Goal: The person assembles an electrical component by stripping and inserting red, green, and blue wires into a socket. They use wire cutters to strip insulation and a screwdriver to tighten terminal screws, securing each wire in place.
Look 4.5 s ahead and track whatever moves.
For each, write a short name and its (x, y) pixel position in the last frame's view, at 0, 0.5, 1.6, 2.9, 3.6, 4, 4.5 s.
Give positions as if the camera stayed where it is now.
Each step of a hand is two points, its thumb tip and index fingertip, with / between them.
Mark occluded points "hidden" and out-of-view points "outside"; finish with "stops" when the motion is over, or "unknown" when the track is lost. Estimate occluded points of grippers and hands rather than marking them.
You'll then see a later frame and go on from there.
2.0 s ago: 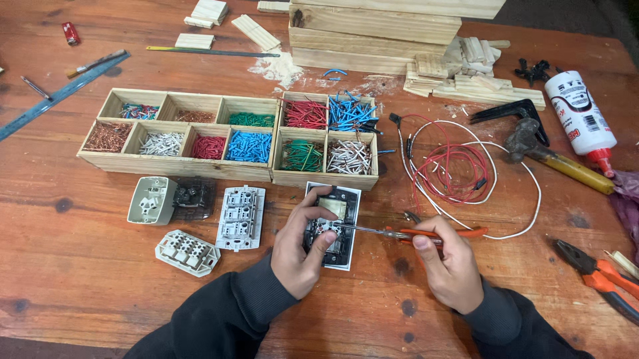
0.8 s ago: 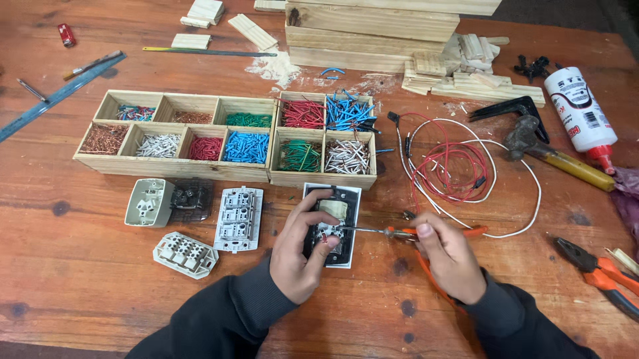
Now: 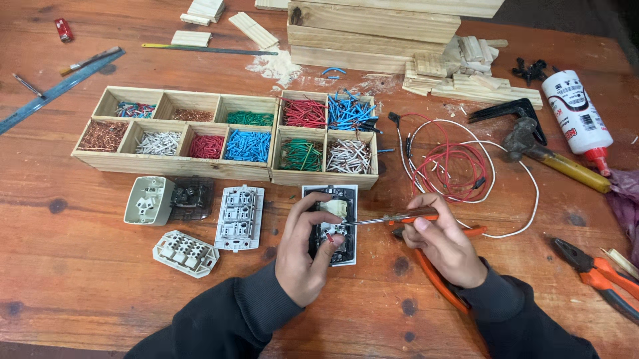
orange-handled screwdriver: (391, 218) (387, 220) (389, 223) (379, 244) (381, 233) (398, 214) (387, 228)
left hand: (335, 233)/(336, 222) (329, 228)/(331, 217) (330, 228)/(332, 217) (330, 225)/(335, 218) (327, 214)/(333, 207) (336, 233)/(339, 203) (339, 233)/(341, 195)
right hand: (418, 221)/(411, 210) (419, 223)/(406, 217) (417, 226)/(409, 221) (394, 260)/(389, 245) (397, 248)/(388, 230) (416, 223)/(404, 208) (407, 220)/(397, 212)

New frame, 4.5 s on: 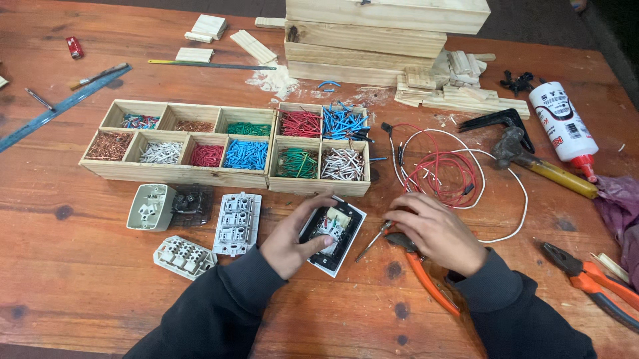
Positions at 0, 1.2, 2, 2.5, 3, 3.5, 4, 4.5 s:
short blue wire: hidden hidden hidden hidden (341, 161) (331, 200) (341, 217) (347, 226)
left hand: (333, 238)/(334, 201) (325, 249)/(333, 206) (312, 224)/(317, 204) (313, 224)/(318, 206) (307, 206)/(314, 194) (312, 208)/(316, 214) (314, 220)/(320, 215) (328, 226)/(329, 220)
right hand: (399, 225)/(389, 217) (377, 243)/(372, 233) (336, 135)/(335, 133) (328, 121)/(329, 121) (352, 144)/(346, 143) (349, 193)/(349, 192) (357, 230)/(354, 204) (360, 239)/(363, 245)

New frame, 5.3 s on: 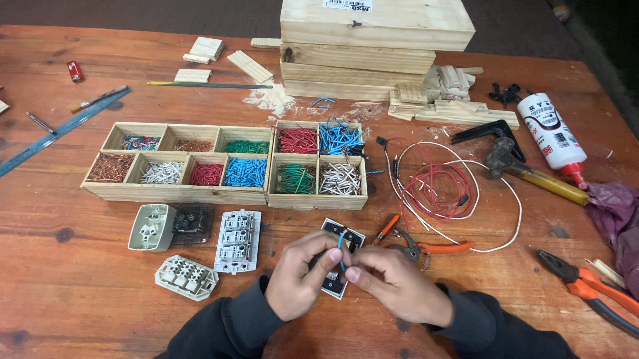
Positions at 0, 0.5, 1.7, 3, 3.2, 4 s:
short blue wire: (340, 249) (351, 258) (351, 252) (351, 252) (350, 251) hidden
left hand: (340, 251)/(347, 263) (346, 257)/(334, 281) (329, 252)/(337, 255) (333, 257)/(335, 255) (333, 256)/(336, 248) (347, 265)/(342, 247)
right hand: (347, 271)/(341, 274) (361, 260)/(356, 249) (361, 254)/(360, 251) (349, 256)/(355, 250) (351, 257)/(354, 246) (344, 271)/(350, 267)

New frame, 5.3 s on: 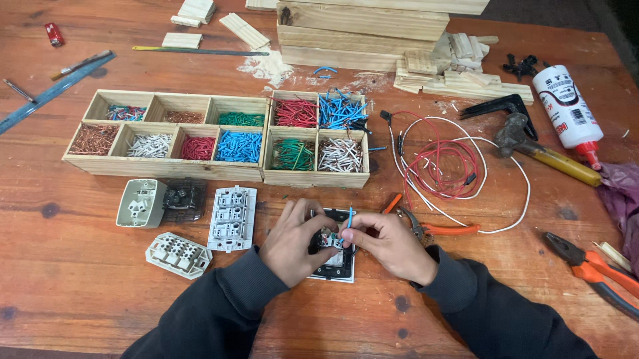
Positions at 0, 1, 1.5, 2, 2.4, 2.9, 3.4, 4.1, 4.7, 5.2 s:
short blue wire: (349, 224) (368, 230) (360, 243) (380, 261) (366, 269) (368, 244) (369, 235) (367, 220) (352, 227) (348, 229)
left hand: (334, 251)/(333, 231) (344, 246)/(340, 244) (342, 245)/(339, 246) (349, 269)/(355, 262) (348, 263)/(347, 263) (343, 247)/(338, 245) (346, 246)/(343, 235) (349, 247)/(340, 234) (336, 255)/(334, 234) (335, 254)/(334, 233)
right hand: (341, 231)/(337, 238) (360, 240)/(352, 235) (359, 245)/(364, 238) (368, 261)/(385, 261) (363, 262)/(366, 289) (367, 248)/(360, 247) (364, 238)/(364, 241) (363, 225)/(357, 224) (348, 232)/(343, 234) (343, 232)/(341, 241)

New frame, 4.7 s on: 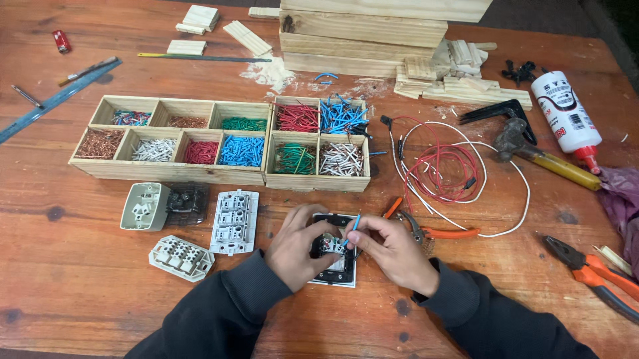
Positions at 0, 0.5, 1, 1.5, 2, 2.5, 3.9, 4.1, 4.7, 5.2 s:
black and white socket plate: (332, 249) (333, 249) (333, 249) (333, 248) (332, 250) (329, 235) (322, 220) stops
short blue wire: (353, 229) (350, 231) (347, 231) (345, 233) (346, 233) (335, 221) (314, 202) stops
left hand: (337, 257)/(336, 236) (337, 256)/(335, 235) (337, 256)/(334, 236) (337, 255)/(334, 236) (337, 255)/(334, 236) (332, 243)/(331, 224) (325, 226)/(314, 214) stops
right hand: (350, 234)/(345, 236) (345, 234)/(343, 243) (343, 233)/(343, 242) (342, 241)/(350, 244) (347, 238)/(351, 237) (397, 219)/(387, 205) (405, 234)/(403, 220) (404, 237)/(402, 220) (404, 235)/(401, 221) (404, 238)/(401, 226)

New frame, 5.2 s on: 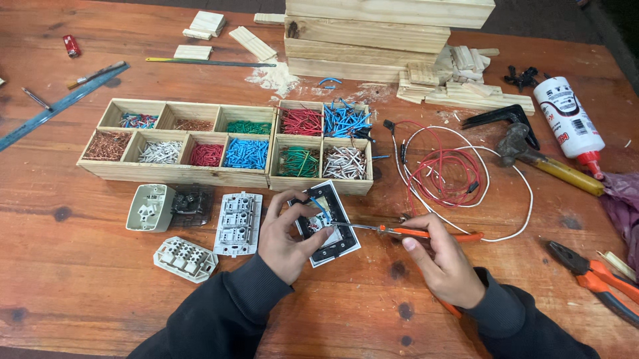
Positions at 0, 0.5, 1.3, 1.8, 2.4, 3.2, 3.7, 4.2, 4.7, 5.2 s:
orange-handled screwdriver: (385, 229) (385, 234) (387, 232) (384, 235) (384, 234) (384, 240) (383, 243) stops
right hand: (408, 241)/(404, 230) (406, 243)/(402, 235) (410, 232)/(410, 237) (404, 244)/(407, 233) (401, 249)/(404, 225) (400, 247)/(397, 242) (394, 256)/(392, 242) (390, 258)/(390, 246) (385, 263)/(386, 247) (386, 260)/(388, 242)

